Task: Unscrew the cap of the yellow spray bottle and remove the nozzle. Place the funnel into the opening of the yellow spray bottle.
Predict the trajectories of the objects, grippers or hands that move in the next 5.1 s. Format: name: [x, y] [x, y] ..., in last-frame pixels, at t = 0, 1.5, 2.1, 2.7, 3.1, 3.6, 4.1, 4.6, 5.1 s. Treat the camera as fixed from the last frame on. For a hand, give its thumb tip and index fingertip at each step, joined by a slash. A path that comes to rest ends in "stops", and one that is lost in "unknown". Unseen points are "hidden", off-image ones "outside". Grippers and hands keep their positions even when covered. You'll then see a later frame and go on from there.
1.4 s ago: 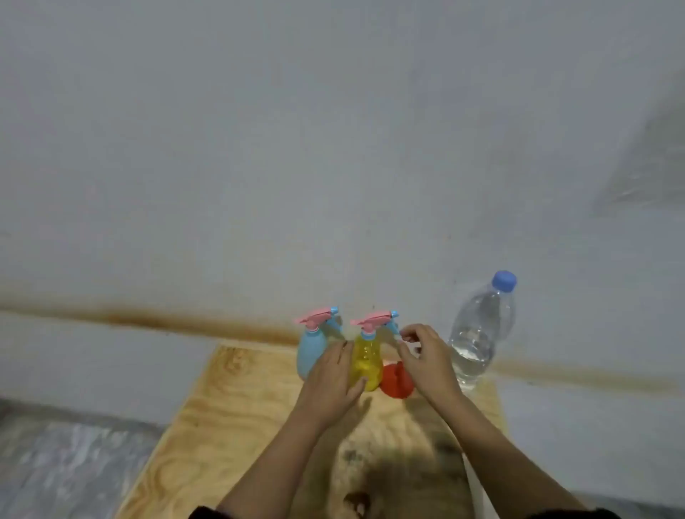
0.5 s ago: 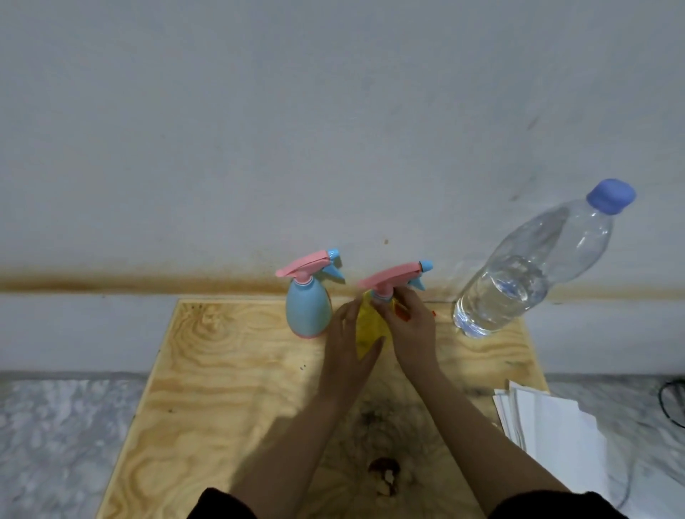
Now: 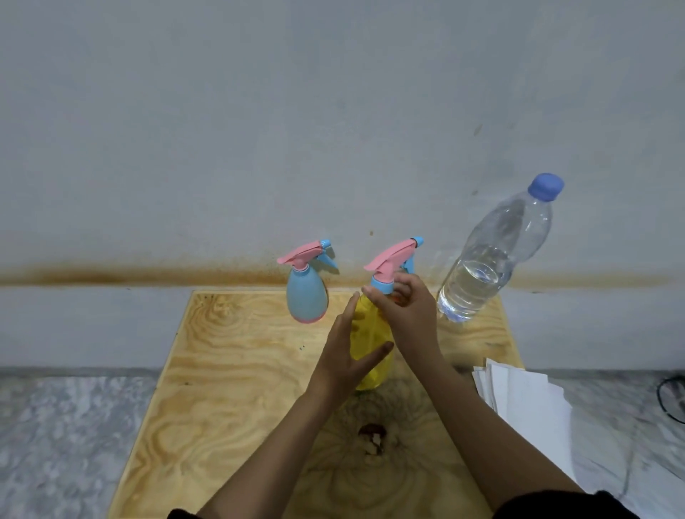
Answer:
yellow spray bottle body: [371, 340] [370, 333] [365, 330] [368, 331] [351, 333] [311, 353] [312, 360] [307, 358] [308, 356]
pink and blue spray nozzle with tube: [393, 261] [380, 241] [385, 252] [380, 237] [391, 208] [382, 256] [356, 347] [351, 350] [355, 352]
left hand: [390, 340]/[357, 290] [393, 329]/[359, 274] [392, 326]/[352, 272] [389, 330]/[351, 275] [373, 347]/[339, 291] [332, 365]/[300, 319] [329, 369]/[294, 329] stops
right hand: [365, 288]/[382, 277] [371, 275]/[362, 260] [362, 278]/[377, 263] [367, 269]/[365, 261] [380, 242]/[375, 225] [381, 282]/[379, 269] [362, 365]/[363, 354] [362, 376]/[366, 358] [383, 311]/[391, 286]

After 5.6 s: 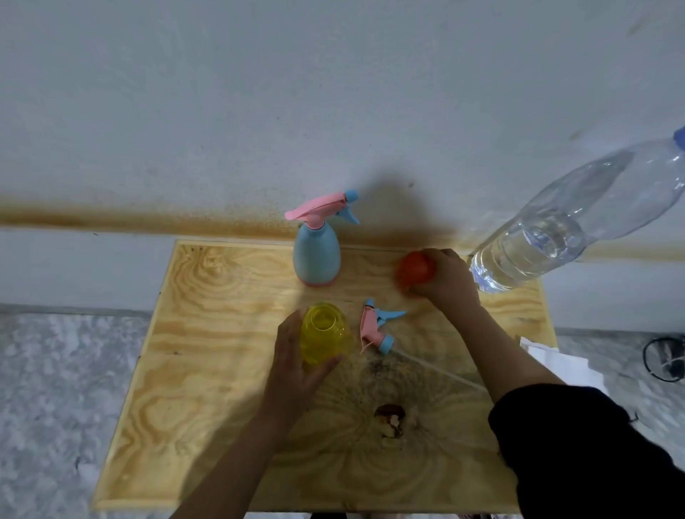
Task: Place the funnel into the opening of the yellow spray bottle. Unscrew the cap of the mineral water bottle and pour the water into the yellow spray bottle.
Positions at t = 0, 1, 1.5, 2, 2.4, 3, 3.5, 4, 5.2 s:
red plastic funnel: [416, 270] [427, 284] [344, 302] [310, 311] [317, 318] stops
large clear water bottle: [576, 216] [576, 216] [576, 216] [576, 216] [576, 216] [576, 216] [576, 216] [576, 216] [617, 278]
blue bottle cap: [680, 138] [680, 138] [680, 138] [680, 138] [680, 138] [680, 138] [680, 138] [680, 138] outside
left hand: [341, 353]/[303, 303] [342, 350]/[304, 299] [345, 353]/[322, 313] [344, 352]/[309, 297] [345, 356]/[314, 307] [341, 354]/[306, 314] [377, 398]/[340, 368] [557, 267]/[520, 207] outside
right hand: [407, 290]/[419, 253] [404, 292]/[440, 249] [321, 330]/[357, 252] [289, 345]/[331, 264] [298, 353]/[338, 276] [306, 364]/[339, 283] [430, 369]/[437, 327] [531, 322]/[560, 291] [535, 301]/[589, 267]

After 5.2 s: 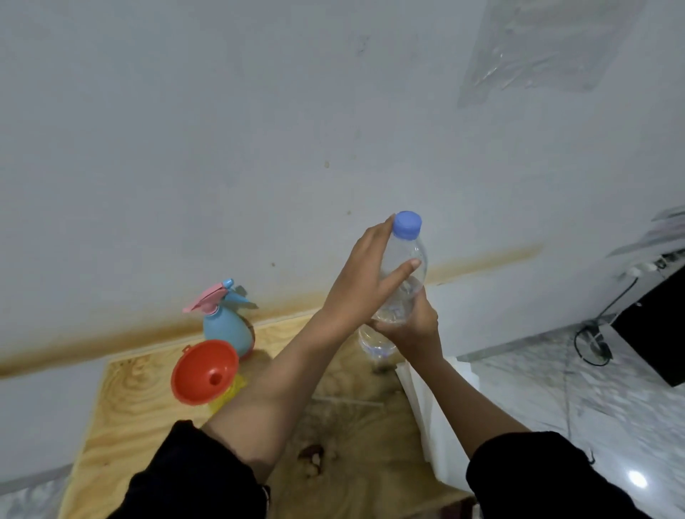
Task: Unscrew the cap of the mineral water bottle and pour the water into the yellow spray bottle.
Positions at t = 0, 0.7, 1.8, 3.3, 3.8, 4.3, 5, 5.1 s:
large clear water bottle: [396, 287] [382, 421] [395, 426] [386, 426] [385, 425] [383, 421] [382, 409] [382, 406]
blue bottle cap: [407, 224] [392, 360] [405, 403] [402, 379] [405, 390] [398, 382] [318, 462] [321, 459]
left hand: [416, 254]/[394, 214] [411, 402]/[379, 349] [407, 390]/[398, 361] [406, 366]/[395, 340] [432, 378]/[394, 347] [414, 370]/[386, 348] [330, 462]/[317, 442] [330, 464]/[320, 443]
right hand: [368, 318]/[393, 285] [352, 467]/[383, 392] [349, 461]/[388, 392] [362, 434]/[409, 360] [359, 438]/[410, 367] [354, 439]/[404, 367] [358, 438]/[409, 360] [358, 437]/[408, 359]

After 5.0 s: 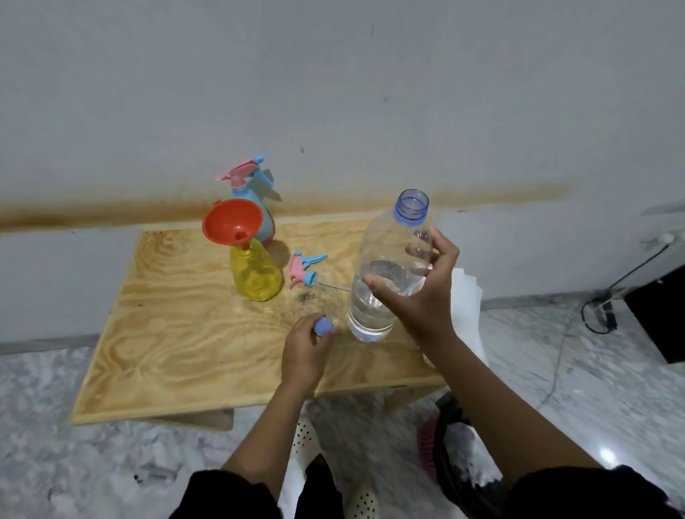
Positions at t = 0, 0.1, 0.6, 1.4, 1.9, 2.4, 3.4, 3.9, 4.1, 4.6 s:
large clear water bottle: [390, 270] [389, 268] [389, 271] [361, 250] [355, 229] [360, 244] [368, 236] [369, 232] [370, 231] [367, 240]
left hand: [333, 329]/[324, 314] [332, 335]/[325, 319] [341, 281]/[330, 257] [384, 242]/[347, 174] [335, 197]/[294, 164] [311, 226]/[285, 204] [302, 229]/[282, 224] [300, 224]/[289, 218] [300, 226]/[288, 219] [303, 222]/[283, 215]
right hand: [365, 279]/[422, 227] [365, 279]/[421, 229] [370, 291]/[428, 231] [338, 295]/[371, 244] [363, 275]/[373, 207] [373, 278]/[371, 211] [377, 265]/[367, 200] [378, 261]/[365, 195] [379, 261]/[366, 195] [377, 271]/[369, 204]

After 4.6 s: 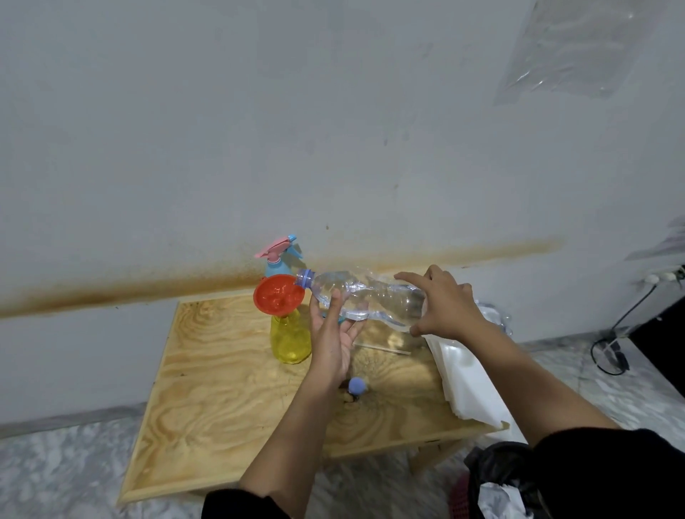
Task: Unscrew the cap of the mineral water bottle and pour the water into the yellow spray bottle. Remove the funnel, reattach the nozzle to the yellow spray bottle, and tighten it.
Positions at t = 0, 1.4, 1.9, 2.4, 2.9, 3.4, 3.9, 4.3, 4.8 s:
large clear water bottle: [396, 304] [424, 326] [429, 327] [435, 324] stops
left hand: [345, 293]/[321, 285] [452, 329]/[425, 270] [447, 330]/[426, 273] [453, 328]/[431, 272] [403, 358]/[388, 320] [267, 393]/[251, 358] [273, 345]/[252, 305] [291, 336]/[281, 314] [291, 333]/[282, 313]
right hand: [407, 330]/[395, 273] [396, 363]/[431, 319] [401, 365]/[433, 316] [406, 367]/[437, 322] [426, 400]/[435, 374] [345, 400]/[359, 384] [252, 309]/[304, 261] [256, 316]/[288, 272] [254, 312]/[284, 266]

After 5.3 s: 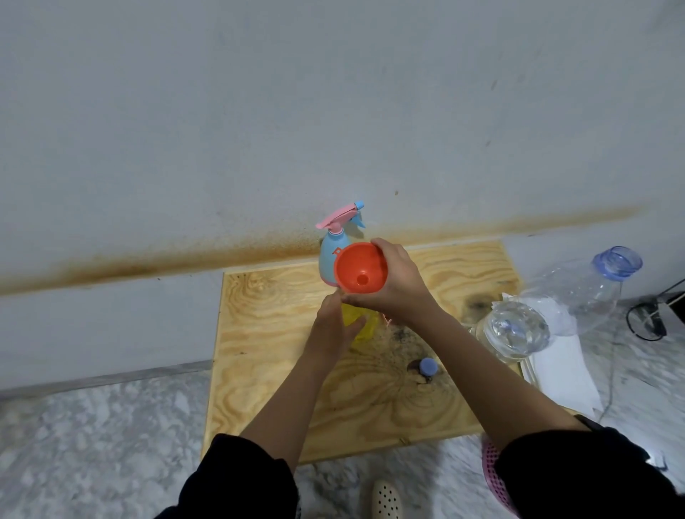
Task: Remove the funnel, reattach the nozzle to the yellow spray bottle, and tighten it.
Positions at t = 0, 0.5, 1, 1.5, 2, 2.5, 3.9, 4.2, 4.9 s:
pink and blue spray nozzle with tube: [387, 320] [387, 320] [387, 320] [387, 320] [387, 320] [389, 305] [372, 199] [366, 209] [350, 279]
red plastic funnel: [361, 269] [365, 262] [409, 273] [403, 338] [404, 337] [415, 335] stops
left hand: [367, 316]/[351, 291] [365, 316]/[350, 288] [360, 319]/[348, 297] [357, 323]/[339, 298] stops
right hand: [340, 297]/[367, 236] [344, 287]/[372, 229] [386, 295]/[418, 246] [386, 353]/[408, 323] [387, 350]/[417, 314] [397, 309]/[405, 298] [367, 221]/[366, 207] [359, 235]/[357, 220] [344, 296]/[347, 282]

